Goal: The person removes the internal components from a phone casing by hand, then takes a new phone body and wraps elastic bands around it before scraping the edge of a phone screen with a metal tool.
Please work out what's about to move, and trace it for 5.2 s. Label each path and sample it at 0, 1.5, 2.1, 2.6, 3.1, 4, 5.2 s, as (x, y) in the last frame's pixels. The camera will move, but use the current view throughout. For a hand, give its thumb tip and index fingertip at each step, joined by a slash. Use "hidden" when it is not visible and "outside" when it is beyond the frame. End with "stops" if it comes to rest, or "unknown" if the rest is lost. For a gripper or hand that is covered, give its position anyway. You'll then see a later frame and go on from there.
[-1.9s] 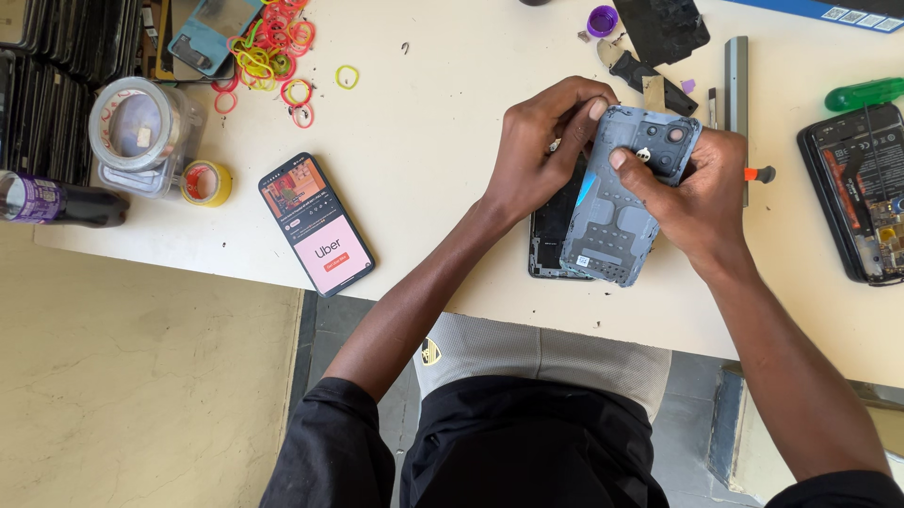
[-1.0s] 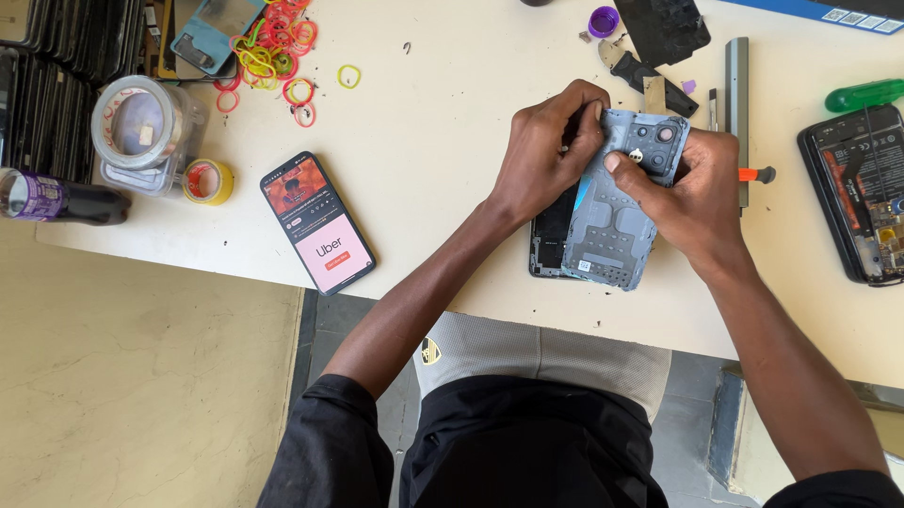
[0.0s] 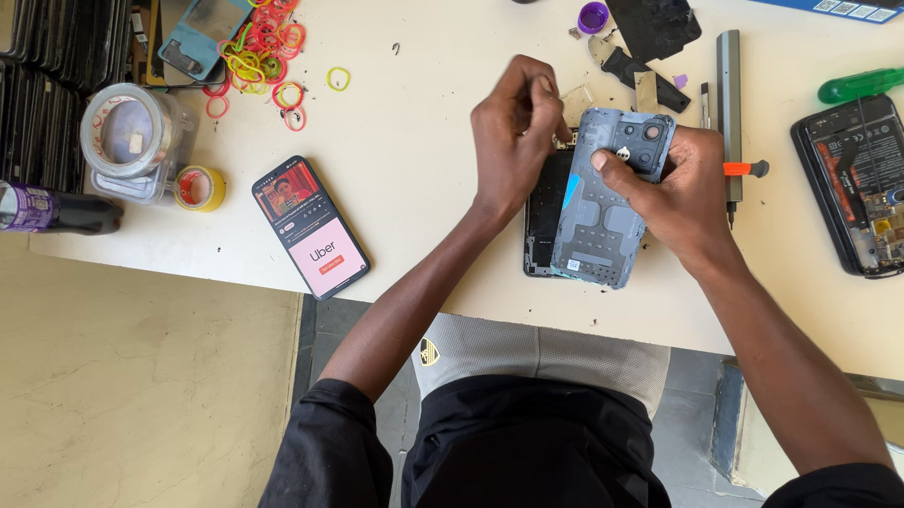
iridescent phone back cover with grey inside: (612, 198) (764, 71) (832, 64) (814, 54) (713, 47) (618, 87) (651, 97)
black phone body: (547, 212) (547, 212) (640, 163) (617, 106) (631, 98) (608, 111) (666, 105)
left hand: (544, 82)/(559, 92) (536, 208)/(614, 178) (592, 175)/(607, 141) (624, 132)/(636, 5) (528, 15)/outside (537, 63)/(598, 8) (616, 50)/(645, 37)
right hand: (598, 160)/(603, 158) (817, 54)/(776, 22) (827, 62)/(877, 4) (802, 71)/outside (706, 95)/outside (587, 138)/(597, 79) (698, 79)/(693, 55)

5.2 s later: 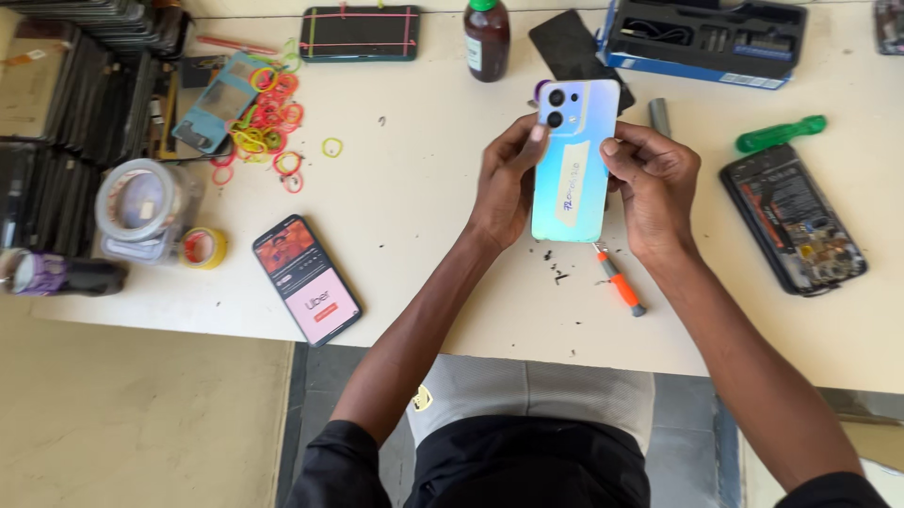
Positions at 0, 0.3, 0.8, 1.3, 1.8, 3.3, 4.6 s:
iridescent phone back cover with grey inside: (573, 161) (580, 181) (598, 175) (589, 152) (575, 128) hidden hidden
black phone body: (571, 161) (578, 181) (597, 175) (589, 152) (575, 128) (516, 139) (430, 155)
left hand: (542, 127)/(564, 119) (564, 145)/(572, 121) (573, 163)/(580, 137) (569, 173)/(570, 114) (566, 165)/(548, 101) (449, 111)/(552, 91) (446, 104)/(419, 84)
right hand: (604, 147)/(599, 130) (636, 121)/(621, 125) (664, 107)/(640, 133) (620, 131)/(615, 119) (594, 149)/(588, 144) (540, 235)/(549, 173) (453, 192)/(433, 159)

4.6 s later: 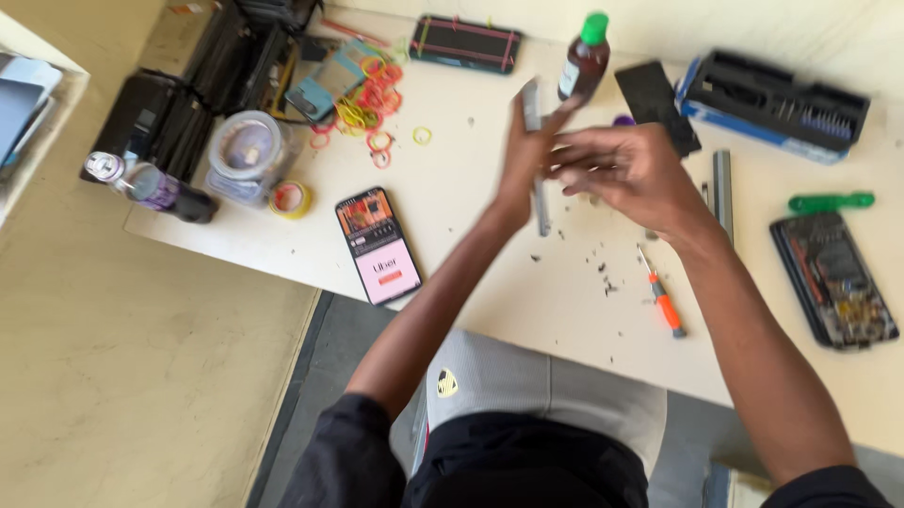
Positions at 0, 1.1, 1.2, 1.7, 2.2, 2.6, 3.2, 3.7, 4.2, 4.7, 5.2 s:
iridescent phone back cover with grey inside: hidden (544, 169) (570, 175) (600, 198) (583, 188) (611, 230) (574, 182) (598, 226) (587, 193) (663, 166) (629, 160)
black phone body: (537, 155) (544, 169) (570, 175) (600, 198) (583, 188) (611, 230) (574, 182) (598, 226) (587, 193) (663, 166) (629, 160)
yellow rubber band: (421, 135) (601, 111) (637, 122) (655, 155) (714, 145) (674, 182) (645, 180) (645, 198) (609, 145) (670, 160) (621, 133)
left hand: (571, 110)/(540, 95) (558, 140)/(585, 108) (588, 149)/(620, 121) (622, 163)/(661, 168) (610, 131)/(638, 162) (682, 205)/(670, 170) (616, 141)/(624, 150) (649, 201)/(650, 229) (635, 173)/(637, 176) (683, 182)/(670, 164) (635, 173)/(646, 118)
right hand: (566, 181)/(556, 149) (603, 115)/(601, 107) (644, 126)/(645, 104) (689, 157)/(670, 150) (810, 150)/(818, 141) (664, 204)/(671, 171) (701, 194)/(690, 205) (664, 200)/(658, 207) (671, 194)/(670, 200) (814, 97)/(738, 157) (653, 171)/(655, 157)

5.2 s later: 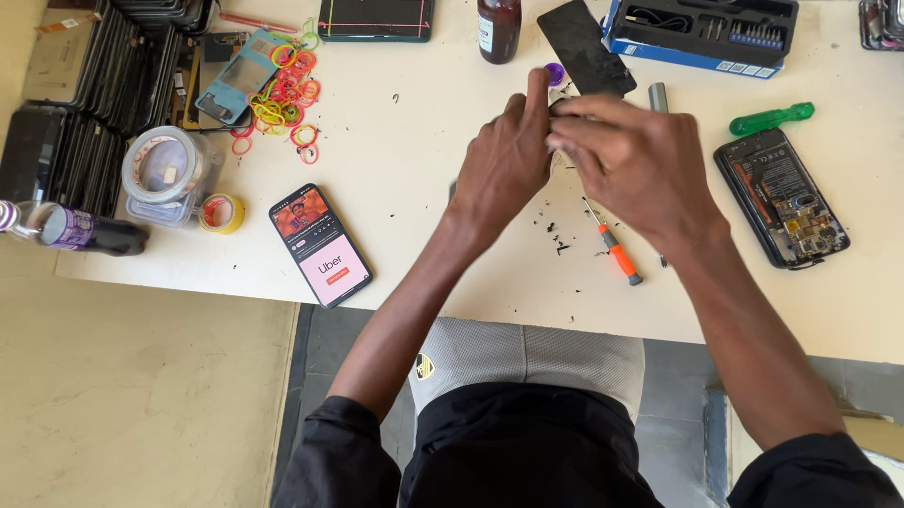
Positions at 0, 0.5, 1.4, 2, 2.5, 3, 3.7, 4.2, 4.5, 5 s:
iridescent phone back cover with grey inside: (531, 126) (501, 125) (244, 187) (265, 188) (444, 151) (446, 151) (465, 151) (457, 151) (486, 156) (514, 162)
black phone body: (531, 126) (501, 125) (244, 187) (265, 188) (444, 151) (446, 151) (465, 151) (457, 151) (486, 156) (514, 162)
yellow rubber band: (533, 95) (472, 78) (271, 237) (291, 232) (441, 201) (443, 200) (456, 206) (455, 202) (478, 208) (482, 214)
yellow rubber band: hidden hidden hidden hidden hidden hidden (520, 93) (539, 120) (531, 99) (591, 89)
bunch of yellow rubber bands: (271, 111) (271, 111) (271, 111) (293, 109) (494, 127) (507, 129) (522, 127) (531, 143) (531, 143) hidden
left hand: (548, 136)/(544, 76) (425, 74)/(508, 38) (213, 148)/(246, 140) (232, 139)/(277, 144) (448, 90)/(473, 112) (452, 93)/(469, 117) (469, 94)/(510, 109) (458, 93)/(491, 110) (492, 102)/(524, 115) (547, 138)/(546, 106)
right hand: (554, 135)/(552, 119) (552, 160)/(534, 134) (281, 134)/(269, 112) (297, 105)/(285, 92) (504, 119)/(504, 114) (510, 134)/(511, 112) (524, 93)/(522, 88) (539, 111)/(538, 109) (539, 99)/(541, 92) (641, 60)/(620, 67)

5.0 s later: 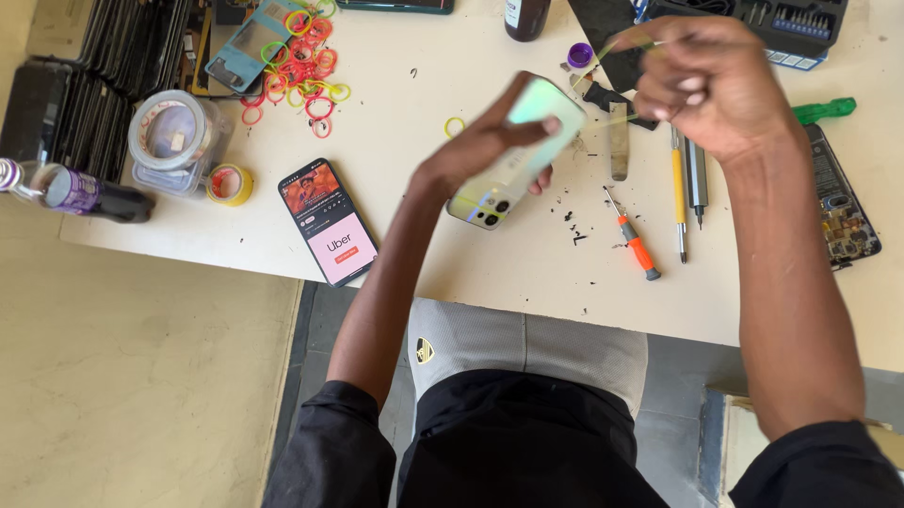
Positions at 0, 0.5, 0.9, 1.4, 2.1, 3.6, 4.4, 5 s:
iridescent phone back cover with grey inside: (516, 152) (500, 135) (513, 181) (502, 134) hidden (515, 128) (427, 98) (492, 116)
black phone body: (516, 152) (500, 135) (513, 181) (502, 134) hidden (515, 128) (427, 98) (492, 116)
yellow rubber band: (480, 206) (467, 204) (477, 216) (480, 199) hidden (502, 186) (442, 151) (480, 175)
yellow rubber band: (600, 78) (573, 97) (540, 119) (580, 113) (556, 78) (528, 61) (412, 40) (499, 48)
yellow rubber band: hidden hidden hidden hidden hidden hidden (505, 120) (555, 113)
left hand: (551, 128)/(551, 94) (530, 66)/(555, 86) (571, 147)/(555, 146) (518, 68)/(534, 93) (553, 109)/(530, 57) (490, 49)/(549, 67) (439, 79)/(460, 78) (488, 92)/(522, 99)
right hand: (656, 48)/(633, 55) (607, 120)/(606, 137) (571, 142)/(564, 147) (723, 79)/(632, 158) (556, 95)/(553, 80) (596, 79)/(587, 59) (511, 122)/(509, 114) (590, 86)/(582, 96)

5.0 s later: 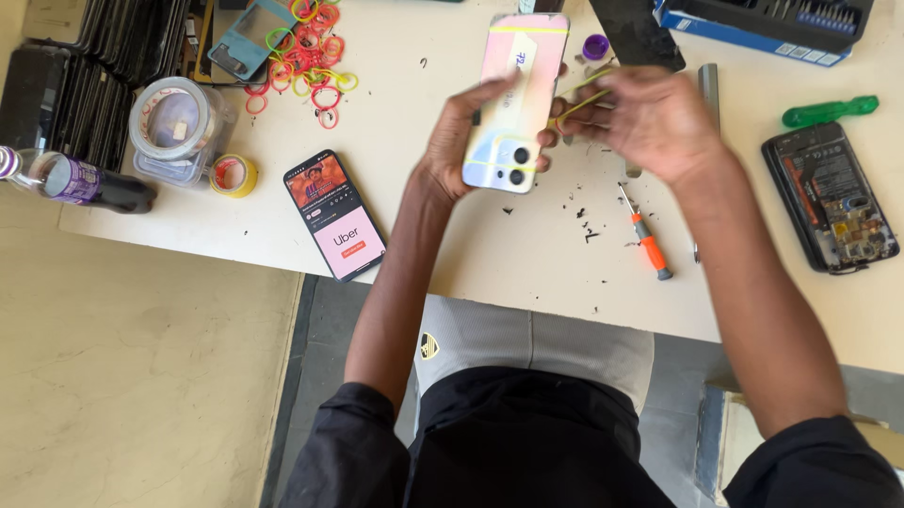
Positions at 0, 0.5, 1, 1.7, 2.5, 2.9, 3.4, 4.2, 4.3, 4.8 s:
iridescent phone back cover with grey inside: (516, 103) (542, 121) (567, 187) (531, 106) (594, 79) (562, 73) (569, 78) (569, 88) (570, 88) (479, 59)
black phone body: (516, 103) (542, 121) (567, 187) (531, 106) (594, 79) (562, 73) (569, 78) (569, 88) (570, 88) (479, 59)
yellow rubber band: (500, 165) (504, 178) (508, 211) (500, 172) (527, 150) (541, 139) (543, 149) (543, 156) (543, 156) (483, 115)
yellow rubber band: (528, 30) (581, 62) (635, 169) (554, 34) hidden hidden hidden (592, 7) (594, 9) hidden
yellow rubber band: (582, 102) (565, 110) (598, 134) (594, 129) (576, 77) (568, 52) (573, 57) (569, 84) (570, 84) (478, 41)
left hand: (514, 77)/(548, 85) (566, 116)/(543, 105) (602, 198)/(578, 189) (551, 91)/(557, 103) (568, 122)/(565, 77) (521, 38)/(591, 56) (521, 52)/(599, 57) (524, 68)/(596, 80) (523, 71)/(596, 78) (449, 3)/(504, 8)
right hand: (620, 74)/(611, 84) (617, 127)/(591, 125) (602, 121)/(597, 131) (725, 127)/(642, 175) (579, 136)/(571, 120) (627, 72)/(628, 55) (619, 67)/(625, 63) (609, 98)/(617, 86) (606, 99)/(611, 88) (563, 135)/(554, 117)

